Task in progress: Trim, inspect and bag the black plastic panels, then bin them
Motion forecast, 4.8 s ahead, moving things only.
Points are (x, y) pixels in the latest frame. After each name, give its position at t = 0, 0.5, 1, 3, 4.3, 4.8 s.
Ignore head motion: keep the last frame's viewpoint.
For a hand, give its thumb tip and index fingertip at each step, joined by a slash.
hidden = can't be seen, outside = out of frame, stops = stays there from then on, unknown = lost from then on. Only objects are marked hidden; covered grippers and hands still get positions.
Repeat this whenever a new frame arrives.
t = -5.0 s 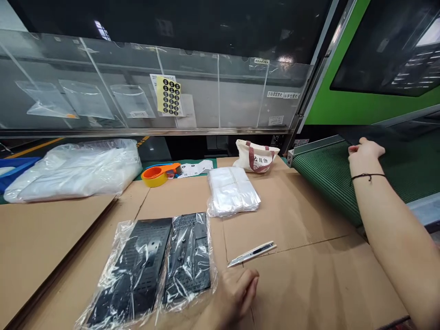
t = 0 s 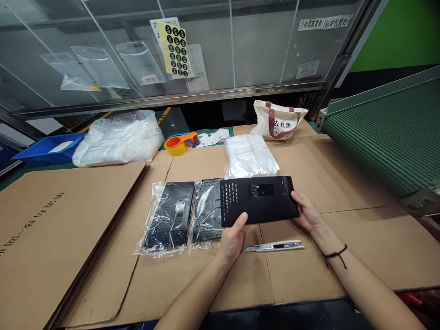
black slotted plastic panel: (259, 200) (270, 198) (274, 196) (270, 193) (271, 198) (270, 200)
left hand: (245, 212)/(241, 200) (242, 212)/(229, 191) (239, 210)/(229, 189) (248, 209)/(226, 189) (250, 212)/(229, 189) (242, 209)/(225, 190)
right hand: (289, 192)/(280, 192) (300, 191)/(293, 192) (307, 188)/(298, 189) (286, 199)/(304, 174) (289, 199)/(293, 181) (293, 209)/(289, 203)

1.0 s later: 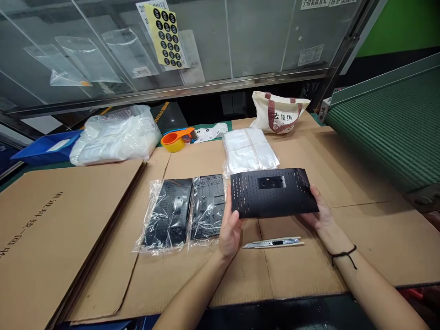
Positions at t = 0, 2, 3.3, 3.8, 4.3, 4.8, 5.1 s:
black slotted plastic panel: (273, 192) (269, 190) (270, 195) (270, 197) (312, 157) (304, 163) (295, 169)
left hand: (237, 209)/(227, 186) (246, 207)/(224, 186) (248, 210)/(226, 186) (240, 207)/(223, 187) (258, 183)/(269, 177) (243, 161)/(246, 167) (247, 158)/(243, 163)
right hand: (308, 184)/(298, 185) (286, 196)/(305, 169) (289, 196)/(293, 177) (293, 206)/(289, 199) (321, 179)/(319, 177) (317, 184)/(309, 178) (310, 191)/(301, 184)

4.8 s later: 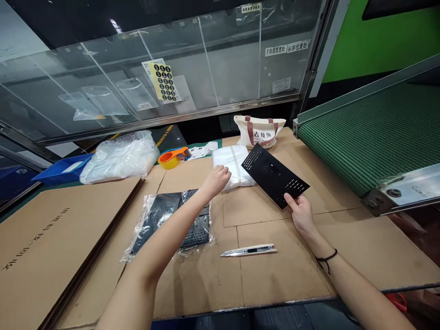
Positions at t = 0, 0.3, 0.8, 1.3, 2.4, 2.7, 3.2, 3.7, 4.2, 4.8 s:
black slotted plastic panel: (275, 175) (267, 181) (256, 189) (254, 189) (265, 223) (254, 222) (251, 204) (270, 198) (236, 208) (252, 194)
clear plastic bag: (232, 167) (230, 169) (231, 170) (230, 171) (228, 173) (229, 180) (244, 196) (272, 195) (242, 208) (254, 191)
left hand: (225, 176)/(228, 181) (230, 173)/(227, 177) (232, 175)/(229, 176) (228, 163)/(227, 167) (235, 191)/(236, 184) (249, 199)/(250, 188) (264, 222)/(269, 204) (255, 246)/(257, 219) (252, 251)/(253, 274) (220, 222)/(227, 193)
right hand: (285, 194)/(283, 189) (278, 200)/(275, 195) (268, 207)/(271, 211) (266, 208)/(267, 210) (279, 246)/(279, 243) (263, 251)/(266, 250) (258, 237)/(260, 239) (273, 234)/(268, 216) (267, 243)/(253, 228) (266, 238)/(256, 222)

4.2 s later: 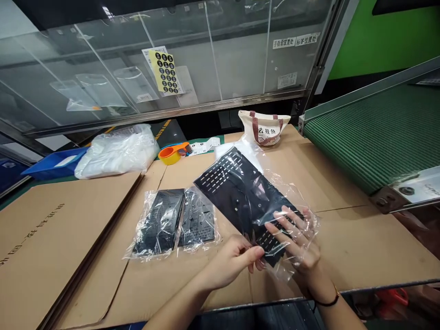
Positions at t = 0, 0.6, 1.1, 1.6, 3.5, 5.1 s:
black slotted plastic panel: (249, 204) (264, 190) (193, 203) (194, 218) (191, 205) (191, 205)
clear plastic bag: (256, 204) (264, 188) (203, 203) (198, 219) (191, 206) (191, 206)
left hand: (266, 248)/(265, 271) (233, 218)/(236, 189) (195, 202)/(195, 196) (192, 210)/(186, 199) (252, 232)/(256, 223) (221, 200)/(228, 202)
right hand: (280, 240)/(266, 225) (280, 235)/(267, 218) (263, 239)/(257, 234) (281, 233)/(274, 230) unknown

